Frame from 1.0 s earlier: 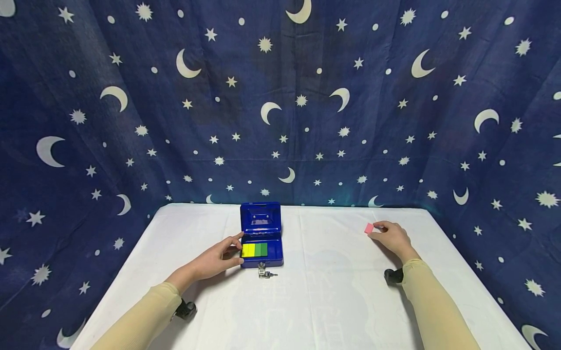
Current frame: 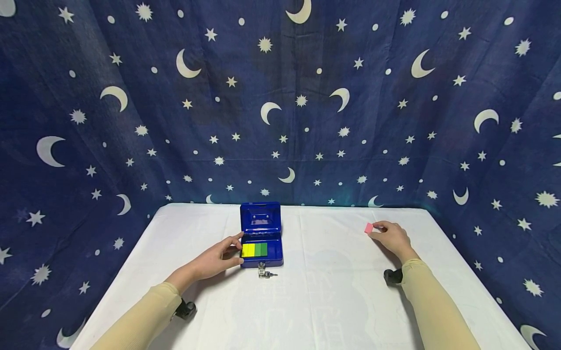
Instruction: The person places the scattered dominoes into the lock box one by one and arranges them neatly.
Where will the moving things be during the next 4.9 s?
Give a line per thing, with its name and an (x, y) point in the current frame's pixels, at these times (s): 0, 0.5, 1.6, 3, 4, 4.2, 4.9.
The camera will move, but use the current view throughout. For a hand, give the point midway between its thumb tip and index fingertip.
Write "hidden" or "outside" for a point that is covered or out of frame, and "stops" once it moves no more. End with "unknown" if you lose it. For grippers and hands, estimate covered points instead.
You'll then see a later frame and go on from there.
pink domino: (369, 228) (369, 228) (361, 227) (319, 236) (307, 237) (304, 238) (299, 238)
right hand: (376, 232) (376, 232) (367, 230) (323, 240) (312, 241) (309, 241) (304, 241)

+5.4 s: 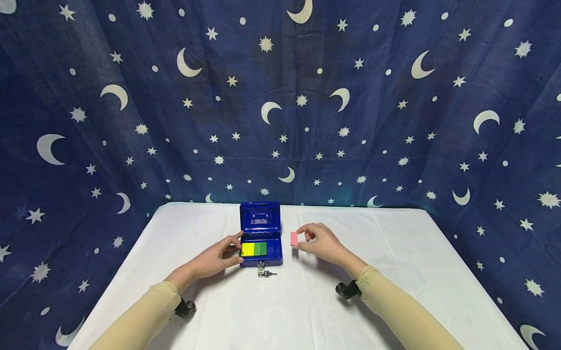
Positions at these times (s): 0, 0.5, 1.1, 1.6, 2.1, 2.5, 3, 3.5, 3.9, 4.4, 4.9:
pink domino: (294, 238) (291, 239) (287, 240) (282, 241) (275, 242) (272, 243) (271, 244) (270, 247) stops
right hand: (299, 241) (295, 242) (291, 243) (285, 243) (278, 245) (275, 246) (275, 246) (274, 250) stops

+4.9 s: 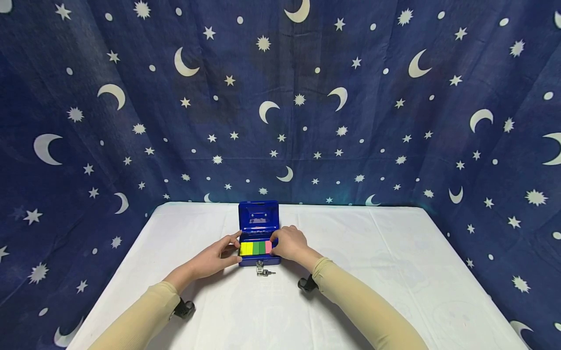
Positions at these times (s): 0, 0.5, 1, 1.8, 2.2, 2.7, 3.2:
right hand: (273, 250) (273, 250) (273, 250) (272, 250) (272, 248) (278, 235) (316, 229)

